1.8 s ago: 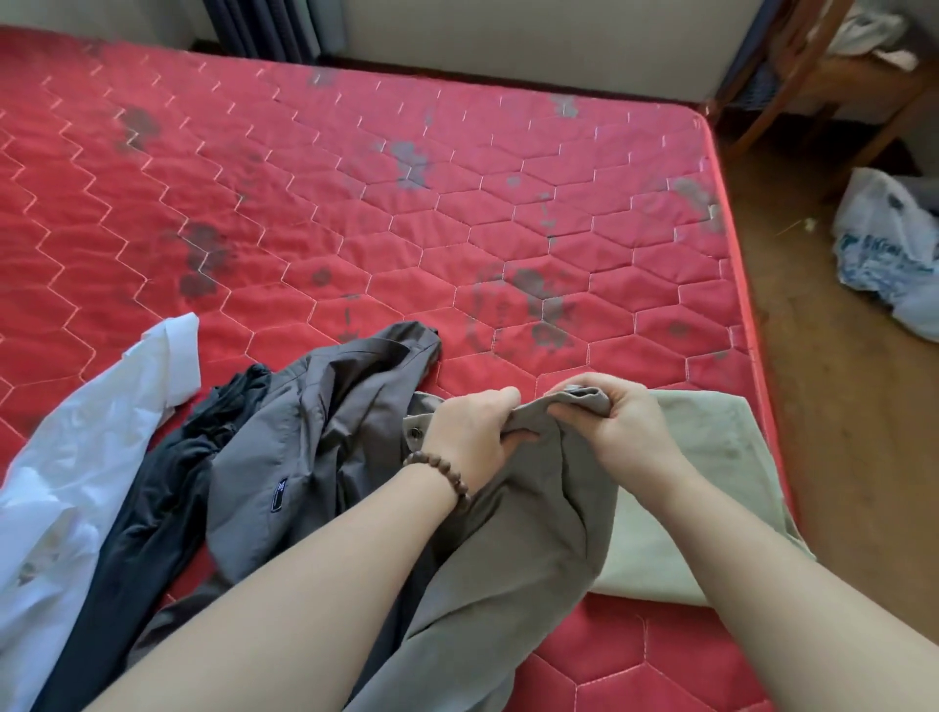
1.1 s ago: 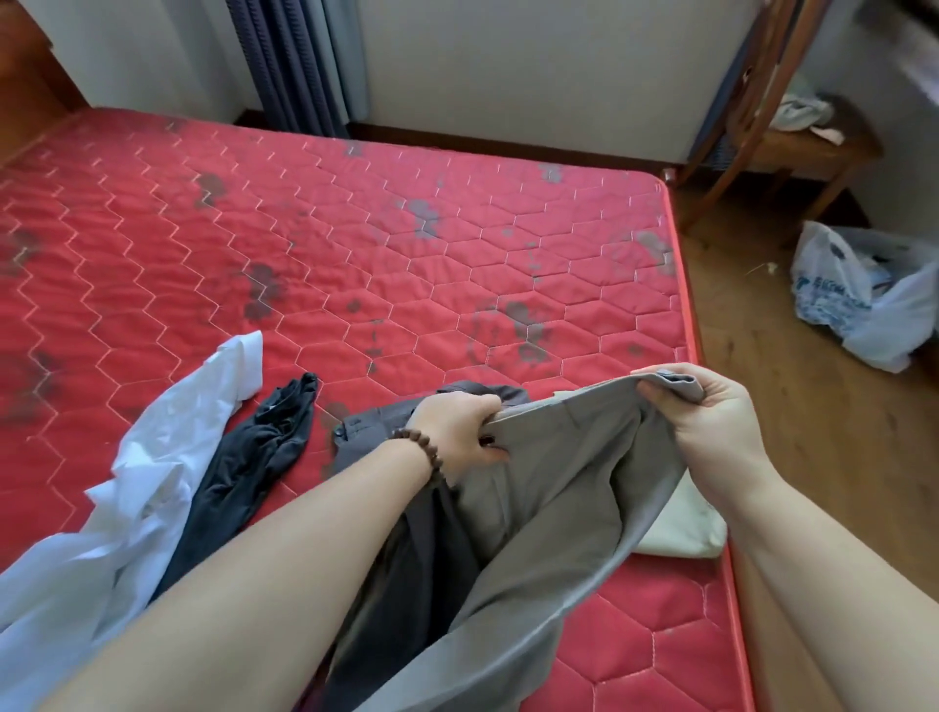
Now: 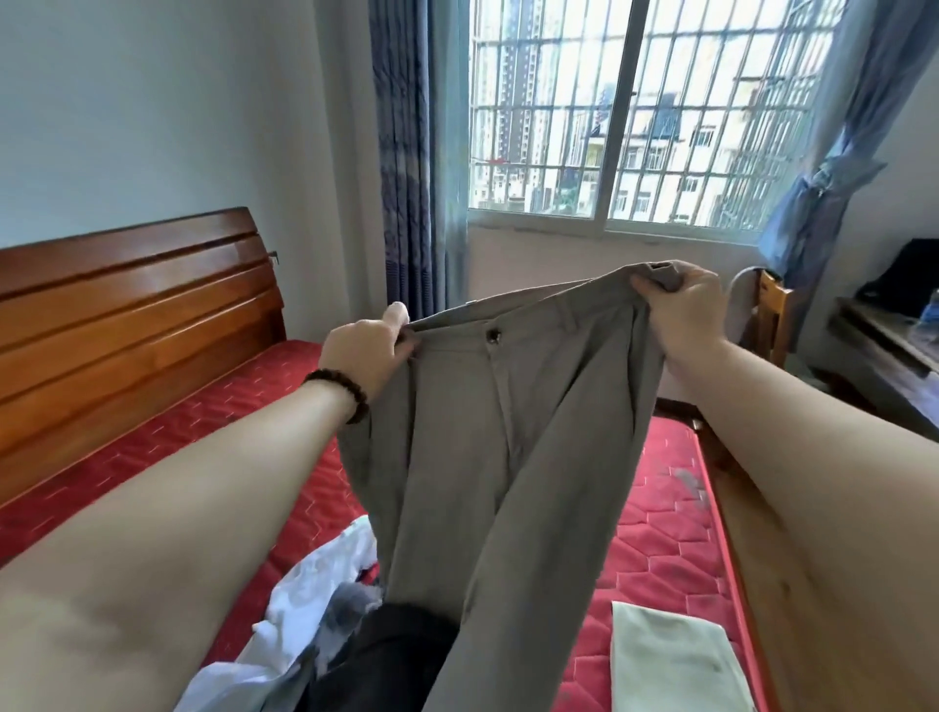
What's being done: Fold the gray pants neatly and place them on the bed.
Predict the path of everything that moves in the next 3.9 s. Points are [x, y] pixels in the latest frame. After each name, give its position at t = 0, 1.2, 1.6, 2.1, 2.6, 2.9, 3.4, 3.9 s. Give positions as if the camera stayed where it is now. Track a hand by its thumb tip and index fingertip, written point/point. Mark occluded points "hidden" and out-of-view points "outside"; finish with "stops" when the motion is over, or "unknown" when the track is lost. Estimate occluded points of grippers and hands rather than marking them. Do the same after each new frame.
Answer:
gray pants: [506, 492] [574, 284] [570, 315] [555, 269] [494, 215] [475, 224] [508, 372] hidden
left hand: [416, 334]/[393, 324] [405, 68]/[405, 82] [432, 117]/[429, 147] outside/[539, 8] outside outside outside unknown
right hand: [627, 275]/[634, 273] [791, 85]/[793, 72] [731, 125]/[735, 140] outside outside outside outside unknown

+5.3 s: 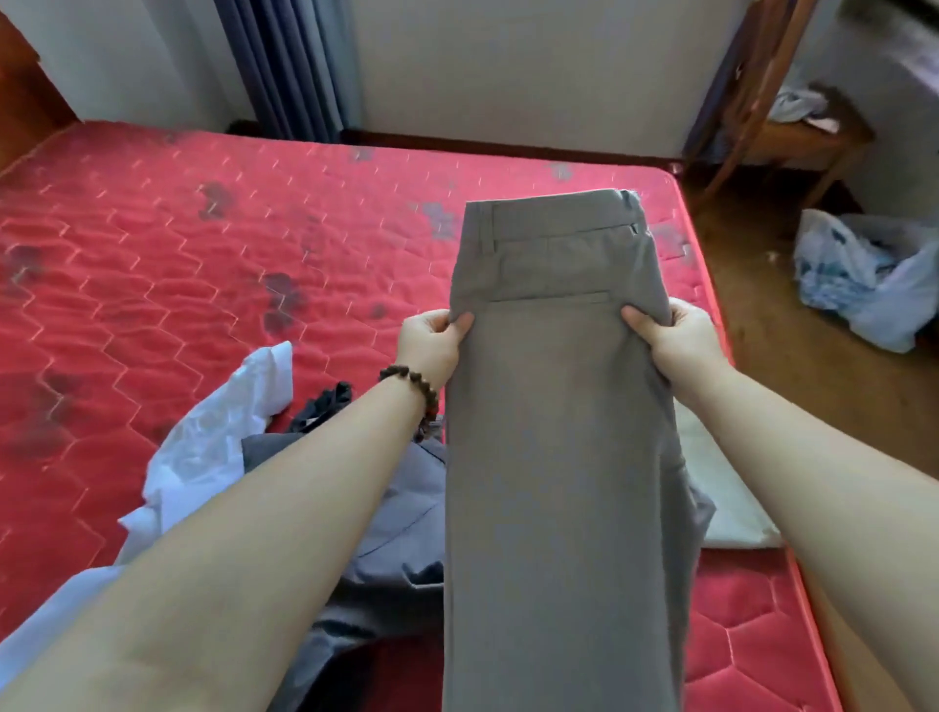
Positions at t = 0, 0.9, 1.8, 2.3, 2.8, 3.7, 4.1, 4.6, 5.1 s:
gray pants: [565, 484] [521, 449] [528, 470] [528, 506] [529, 544] [528, 630] [530, 648] stops
left hand: [469, 318]/[476, 323] [521, 377]/[514, 348] [519, 458]/[506, 424] [532, 554]/[508, 506] [488, 598]/[479, 564] outside outside outside outside
right hand: [620, 310]/[623, 312] [530, 379]/[537, 354] [524, 476]/[528, 452] [540, 563]/[547, 531] [588, 570]/[615, 532] outside outside outside outside

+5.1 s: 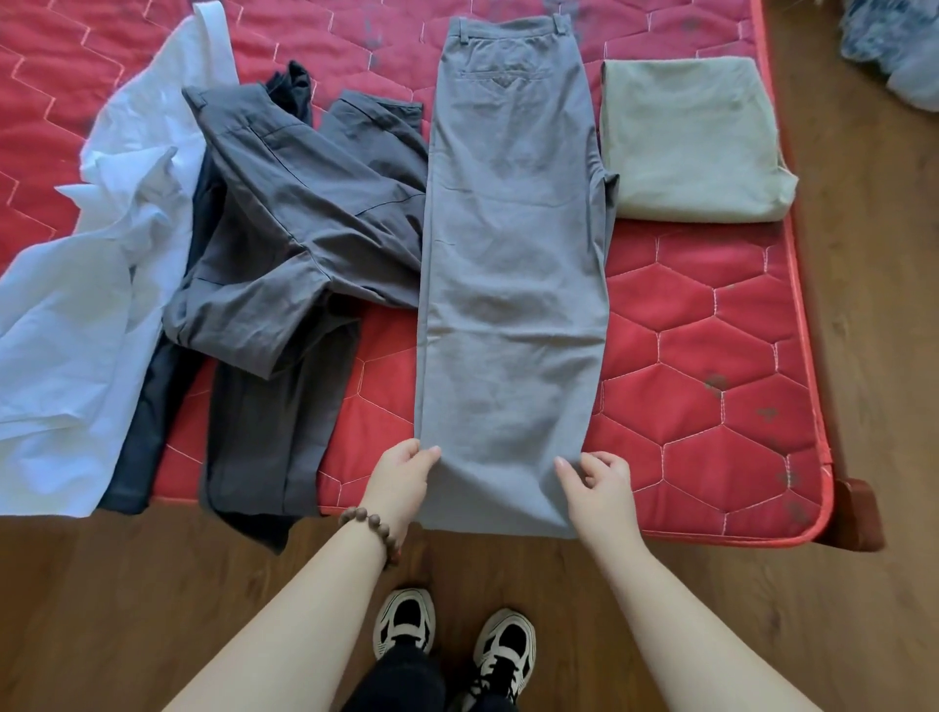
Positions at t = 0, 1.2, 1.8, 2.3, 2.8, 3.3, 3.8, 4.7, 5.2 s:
gray pants: [514, 286] [508, 298] [509, 303] [507, 330] [527, 312] [544, 201] [515, 198] [512, 210] [513, 190]
left hand: [436, 446]/[430, 467] [435, 305]/[433, 322] [433, 468]/[437, 467] [425, 510]/[420, 490] [421, 509]/[452, 487] [440, 147]/[453, 167] [434, 240]/[444, 199] [436, 158]/[443, 166] [462, 230]/[465, 236]
right hand: [555, 462]/[560, 481] [575, 334]/[575, 359] [550, 470]/[538, 479] [559, 537]/[556, 494] [635, 528]/[607, 475] [656, 158]/[650, 158] [595, 224]/[597, 261] [571, 143]/[583, 136] [556, 235]/[557, 242]

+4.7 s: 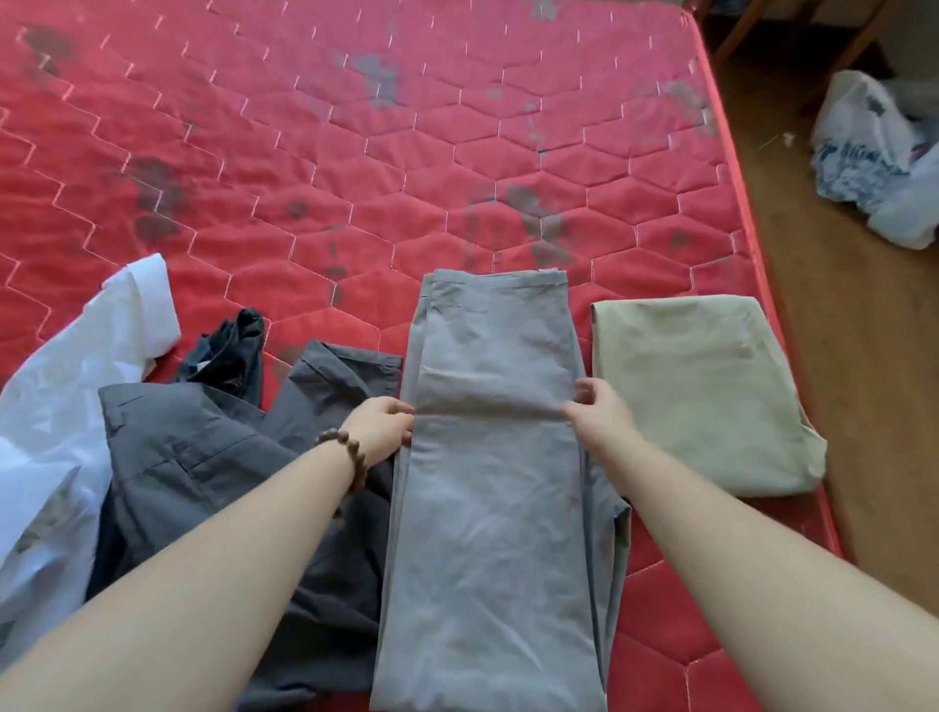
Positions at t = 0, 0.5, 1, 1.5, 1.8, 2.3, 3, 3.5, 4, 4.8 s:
gray pants: [496, 484] [497, 476] [497, 483] [500, 496] [501, 492] [505, 495] [497, 458] [499, 482] [503, 488] [503, 514]
left hand: [405, 421]/[415, 422] [434, 544]/[439, 540] [419, 636]/[430, 629] [416, 693]/[402, 682] [497, 658]/[495, 589] [501, 523]/[486, 469] [488, 364]/[480, 320] [477, 367]/[471, 325] [483, 614]/[471, 542] outside/[435, 660]
right hand: [562, 409]/[574, 386] [551, 540]/[551, 541] [572, 646]/[562, 646] [587, 694]/[594, 702] [526, 651]/[521, 584] [516, 526]/[520, 479] [498, 351]/[495, 313] [499, 353]/[500, 315] [540, 583]/[546, 530] [531, 654]/[563, 577]

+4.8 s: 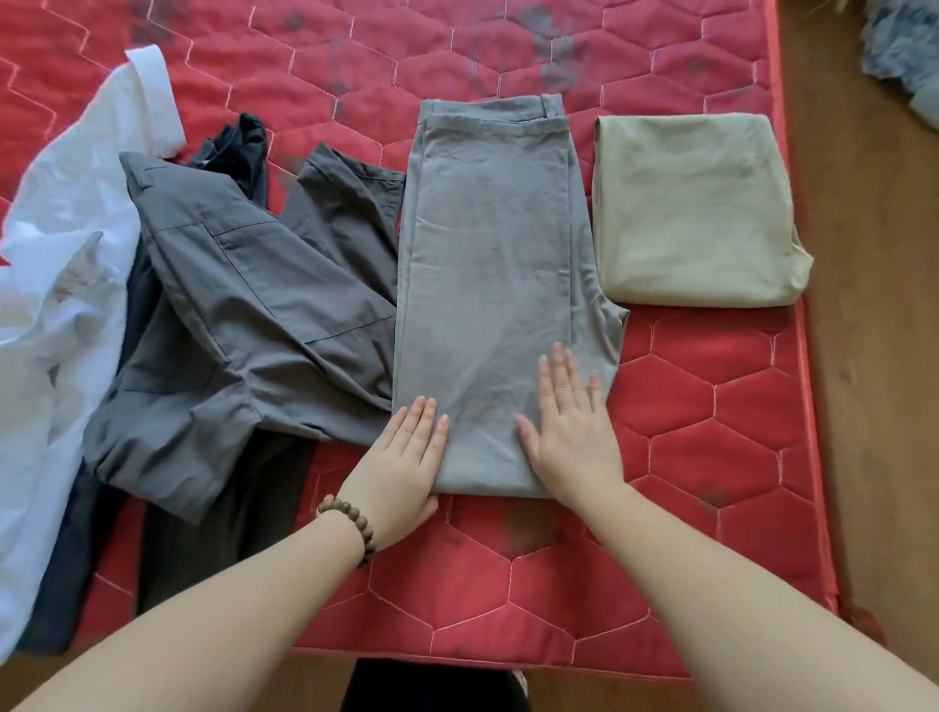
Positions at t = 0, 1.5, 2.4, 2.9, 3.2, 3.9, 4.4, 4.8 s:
gray pants: [496, 301] [500, 266] [497, 266] [496, 268] [493, 273] [496, 268] [498, 266] [490, 270]
left hand: [430, 495]/[431, 424] [391, 243]/[395, 228] [418, 212]/[413, 220] [481, 214]/[480, 172] [464, 213]/[449, 170] [477, 314]/[469, 269] [448, 287]/[436, 245] [441, 255]/[433, 217]
right hand: [515, 415]/[548, 358] [589, 279]/[586, 263] [567, 228]/[579, 244] [487, 209]/[487, 170] [525, 208]/[538, 173] [499, 311]/[507, 265] [527, 282]/[550, 234] [538, 250]/[580, 232]

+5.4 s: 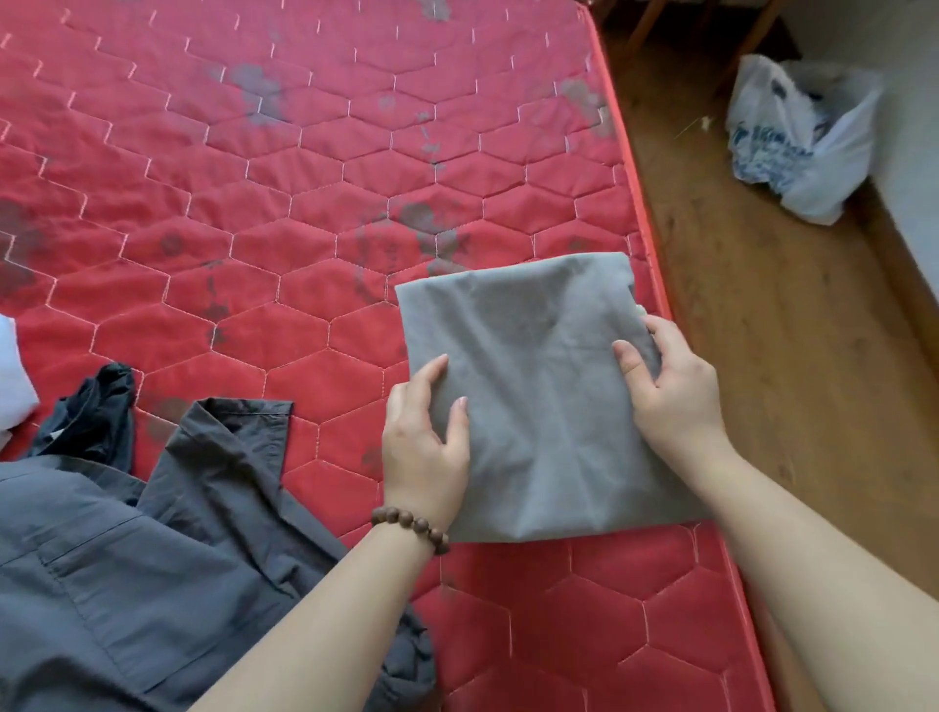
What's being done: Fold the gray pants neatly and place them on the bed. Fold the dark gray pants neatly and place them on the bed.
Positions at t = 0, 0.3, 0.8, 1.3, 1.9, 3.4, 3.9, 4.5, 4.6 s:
gray pants: [543, 399] [585, 407] [591, 407] [594, 407] [592, 410] [558, 446] stops
dark gray pants: [169, 565] [169, 565] [169, 565] [169, 565] [169, 565] [359, 617] [381, 619] [396, 643] [402, 666]
left hand: [458, 401]/[442, 357] [528, 432]/[508, 379] [528, 437]/[515, 384] [562, 384]/[539, 328] [566, 479]/[535, 412] [354, 701]/[317, 613] [210, 626]/[128, 586] [227, 684]/[231, 684] [263, 710]/[276, 678]
right hand: [620, 341]/[625, 321] [643, 405]/[665, 422] [659, 394]/[690, 364] [576, 366]/[592, 321] [599, 449]/[617, 403] [466, 649]/[469, 634] [273, 584]/[339, 489] [315, 587]/[352, 514] [240, 612]/[318, 525]

